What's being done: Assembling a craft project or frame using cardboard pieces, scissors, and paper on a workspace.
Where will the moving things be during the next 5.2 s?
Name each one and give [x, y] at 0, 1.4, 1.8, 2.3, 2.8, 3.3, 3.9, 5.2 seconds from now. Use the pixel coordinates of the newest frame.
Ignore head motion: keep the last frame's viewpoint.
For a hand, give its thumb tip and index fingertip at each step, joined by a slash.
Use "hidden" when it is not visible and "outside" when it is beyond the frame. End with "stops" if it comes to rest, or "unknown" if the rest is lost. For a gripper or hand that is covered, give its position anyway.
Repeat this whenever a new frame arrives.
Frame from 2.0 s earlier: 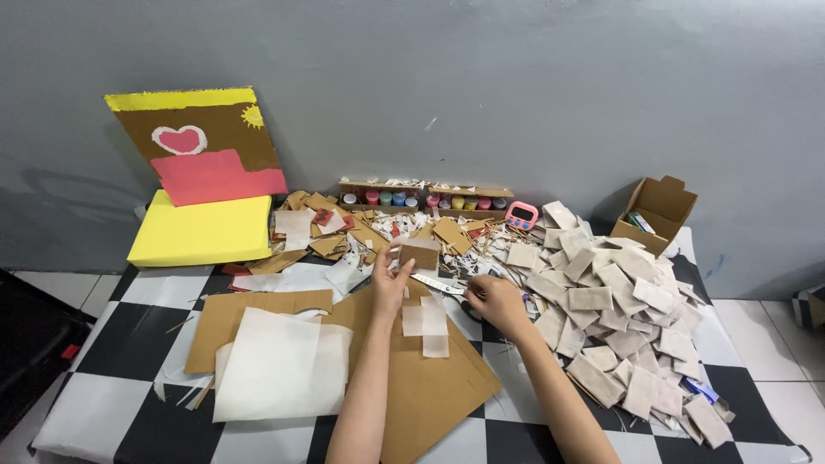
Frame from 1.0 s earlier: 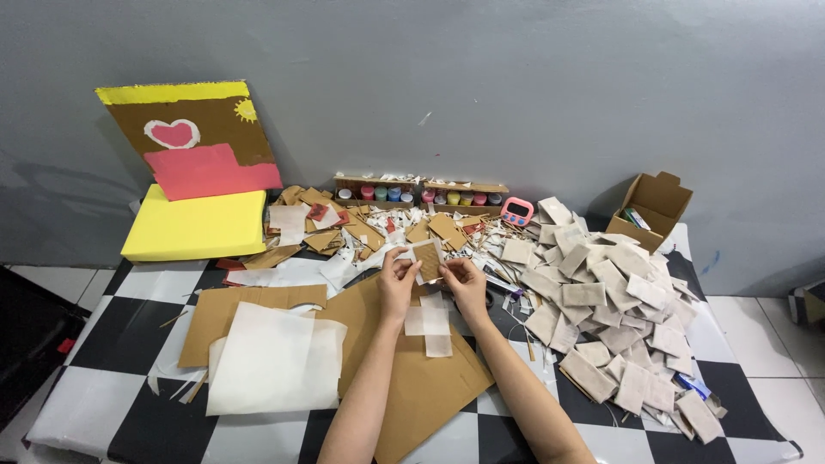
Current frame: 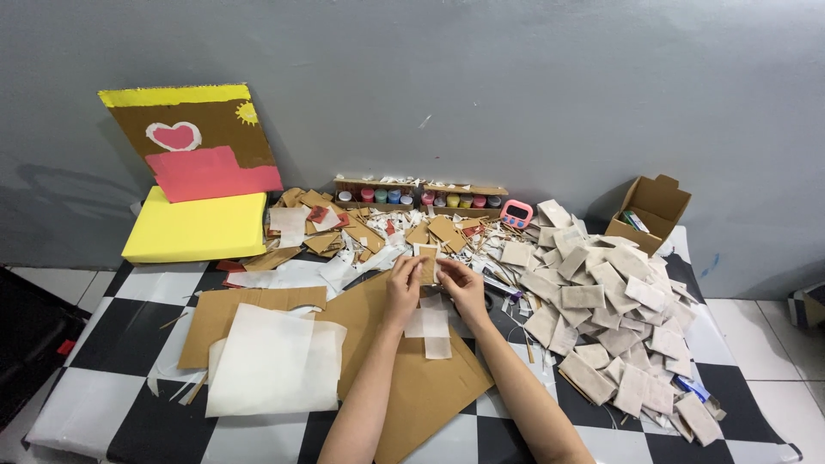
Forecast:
small purple stapler: [499, 286] [491, 272] [451, 280] [451, 281] [454, 281] [484, 273] [494, 279] hidden
paper-wrapped cardboard rectangle: [427, 264] [415, 256] [436, 267] [442, 267] [446, 269] [417, 258] [426, 264] [436, 264]
left hand: [420, 264]/[430, 258] [423, 269]/[416, 254] [439, 279]/[437, 264] [444, 283]/[445, 269] [437, 277]/[445, 273] [422, 271]/[417, 254] [434, 272]/[422, 261] [428, 271]/[422, 268]
right hand: [435, 272]/[437, 258] [478, 277]/[483, 260] [444, 289]/[444, 267] [444, 288]/[445, 278] [447, 287]/[448, 278] [476, 279]/[482, 259] [436, 285]/[438, 276] [455, 268]/[465, 260]

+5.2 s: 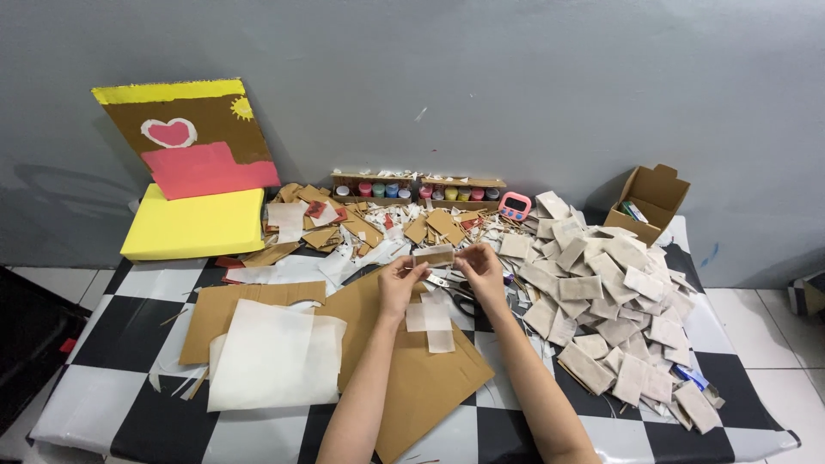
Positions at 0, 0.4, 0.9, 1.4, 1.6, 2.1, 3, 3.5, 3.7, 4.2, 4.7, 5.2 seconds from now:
small purple stapler: hidden [482, 266] [443, 269] [445, 273] [448, 271] [464, 272] [489, 273] stops
paper-wrapped cardboard rectangle: [434, 256] [423, 250] [438, 255] [442, 257] [438, 256] [442, 261] [577, 259] hidden hidden hidden hidden hidden
translucent white paper square: [427, 316] [427, 316] [427, 316] [427, 316] [427, 316] [427, 316] [431, 322] [425, 305] [427, 294] [396, 240] [391, 236] [410, 237]
left hand: [427, 264]/[421, 260] [417, 258]/[416, 261] [432, 262]/[431, 268] [439, 266]/[436, 271] [432, 265]/[432, 264] [422, 269]/[433, 260] [427, 327]/[425, 307] [415, 305]/[407, 284] [412, 295]/[404, 288] [397, 254]/[390, 235] [395, 251]/[380, 227] [421, 256]/[404, 227]
right hand: [454, 260]/[464, 252] [474, 270]/[486, 255] [436, 274]/[437, 263] [439, 270]/[440, 262] [443, 273]/[444, 255] [475, 247]/[468, 242] [557, 265]/[563, 250] [442, 299]/[442, 289] [443, 291]/[444, 284] [444, 242]/[443, 231] [417, 221]/[418, 223] [431, 237]/[431, 232]

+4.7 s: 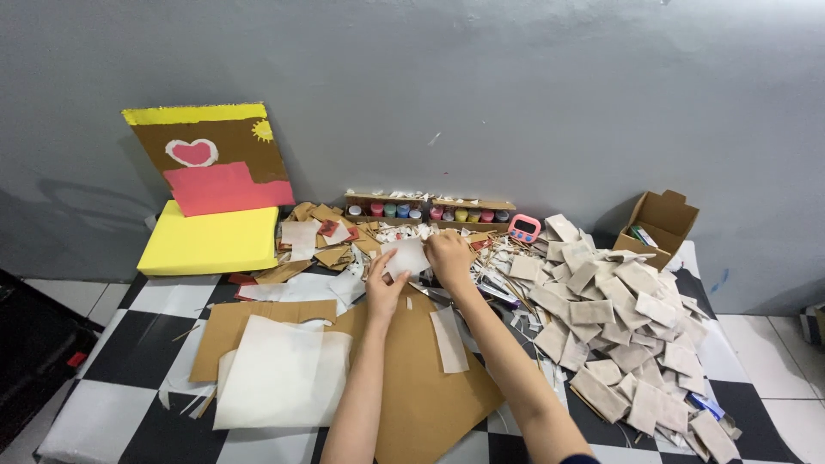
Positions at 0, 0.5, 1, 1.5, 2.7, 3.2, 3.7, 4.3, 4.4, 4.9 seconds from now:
small purple stapler: [504, 298] [504, 298] [504, 298] [504, 298] [504, 298] [504, 298] [504, 298] [504, 298] [504, 298] [490, 287]
translucent white paper square: [405, 256] [423, 259] [427, 262] [425, 263] [428, 265] [431, 269] [425, 270] [427, 271] [426, 271] [418, 268]
left hand: [407, 272]/[394, 248] [433, 277]/[417, 248] [416, 271]/[400, 243] [417, 270]/[394, 239] [414, 273]/[418, 271] [423, 268]/[406, 251] [425, 271]/[407, 265] [438, 279]/[427, 272] [438, 280]/[426, 271] [425, 277]/[413, 268]
right hand: [429, 242]/[430, 244] [443, 258]/[443, 254] [444, 264]/[450, 253] [444, 265]/[445, 261] [441, 267]/[448, 262] [444, 264]/[446, 258] [440, 270]/[436, 265] [438, 284]/[436, 265] [436, 285]/[435, 264] [469, 281]/[480, 261]

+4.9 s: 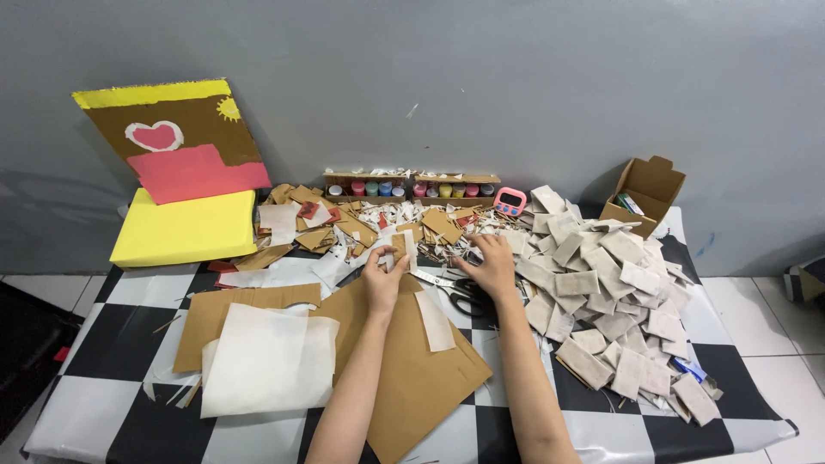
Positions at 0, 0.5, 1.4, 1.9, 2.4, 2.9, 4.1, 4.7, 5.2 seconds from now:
small purple stapler: [474, 264] [461, 254] [439, 272] [439, 271] [441, 271] [459, 261] [478, 269] stops
translucent white paper square: [400, 249] [400, 247] [430, 259] [431, 259] [431, 263] [405, 249] [408, 253] [411, 247] [415, 249]
small brown cardboard rectangle: [400, 249] [401, 247] [429, 258] [430, 260] [429, 263] [405, 251] [408, 253] [414, 251] [418, 251]
left hand: [407, 258]/[394, 249] [410, 258]/[397, 248] [430, 269]/[423, 258] [429, 270]/[425, 260] [421, 269]/[409, 242] [403, 255]/[393, 243] [415, 263]/[402, 252] [407, 257]/[390, 253] [407, 256]/[402, 256]
right hand: [452, 259]/[463, 238] [451, 259]/[454, 240] [427, 280]/[430, 271] [428, 279]/[427, 267] [430, 280]/[433, 270] [448, 272]/[447, 246] [421, 256]/[424, 259] [427, 254]/[432, 257] [432, 252]/[437, 251]

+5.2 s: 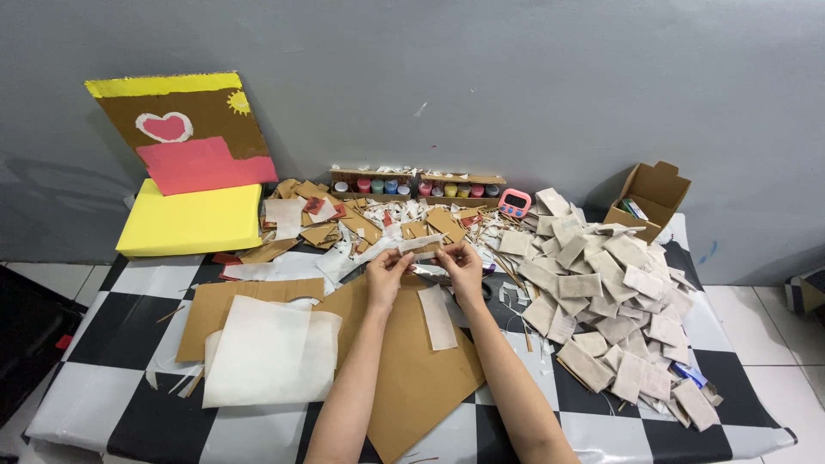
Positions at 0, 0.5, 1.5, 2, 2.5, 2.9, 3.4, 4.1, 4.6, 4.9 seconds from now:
black-handled scissors: [451, 286] [451, 286] [451, 286] [451, 286] [451, 286] [445, 288] [451, 275] [440, 242] [442, 254] [444, 257]
small purple stapler: [486, 269] [463, 259] [438, 261] [442, 261] [465, 262] [470, 263] [477, 265] stops
translucent white paper square: [420, 246] [416, 239] [428, 248] [431, 248] [416, 254] [404, 233] [401, 237] [414, 238] stops
small brown cardboard rectangle: [423, 249] [418, 241] [431, 251] [432, 251] [416, 254] [404, 233] [401, 237] [414, 238] stops
left hand: [412, 253]/[407, 253] [407, 250]/[402, 255] [420, 256]/[413, 262] [419, 257]/[418, 250] [397, 256]/[401, 250] [395, 250]/[387, 237] [399, 245]/[390, 233] [415, 247]/[404, 233] stops
right hand: [437, 250]/[442, 250] [449, 264]/[457, 249] [427, 265]/[428, 253] [432, 267]/[433, 256] [460, 270]/[463, 251] [466, 292]/[467, 278] [468, 292]/[473, 277] [445, 298]/[439, 294] [441, 289]/[441, 294] [439, 289]/[443, 299]

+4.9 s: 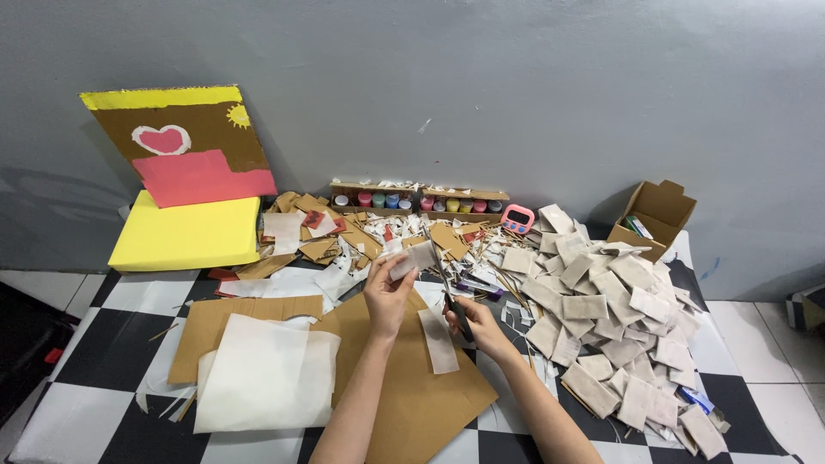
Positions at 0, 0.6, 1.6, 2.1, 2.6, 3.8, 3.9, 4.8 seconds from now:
black-handled scissors: [452, 298] [458, 287] [442, 310] [442, 309] [441, 307] [458, 318] stops
translucent white paper square: [414, 260] [405, 256] [398, 261] [402, 268] [400, 269] [439, 287] [450, 292] [617, 256]
small brown cardboard rectangle: [414, 260] [405, 256] [398, 261] [402, 268] [400, 269] [439, 287] [450, 292] [617, 256]
left hand: [416, 270]/[404, 255] [403, 268]/[381, 249] [402, 263]/[390, 259] [404, 264]/[394, 258] [400, 264]/[393, 257] [436, 280]/[436, 276] [448, 288]/[447, 280] [437, 287]/[443, 282]
right hand: [441, 312]/[445, 322] [444, 308]/[450, 317] [432, 326]/[435, 321] [433, 325]/[434, 323] [433, 323]/[437, 328] [463, 305]/[465, 297] [466, 299]/[468, 279] [627, 270]/[629, 264]

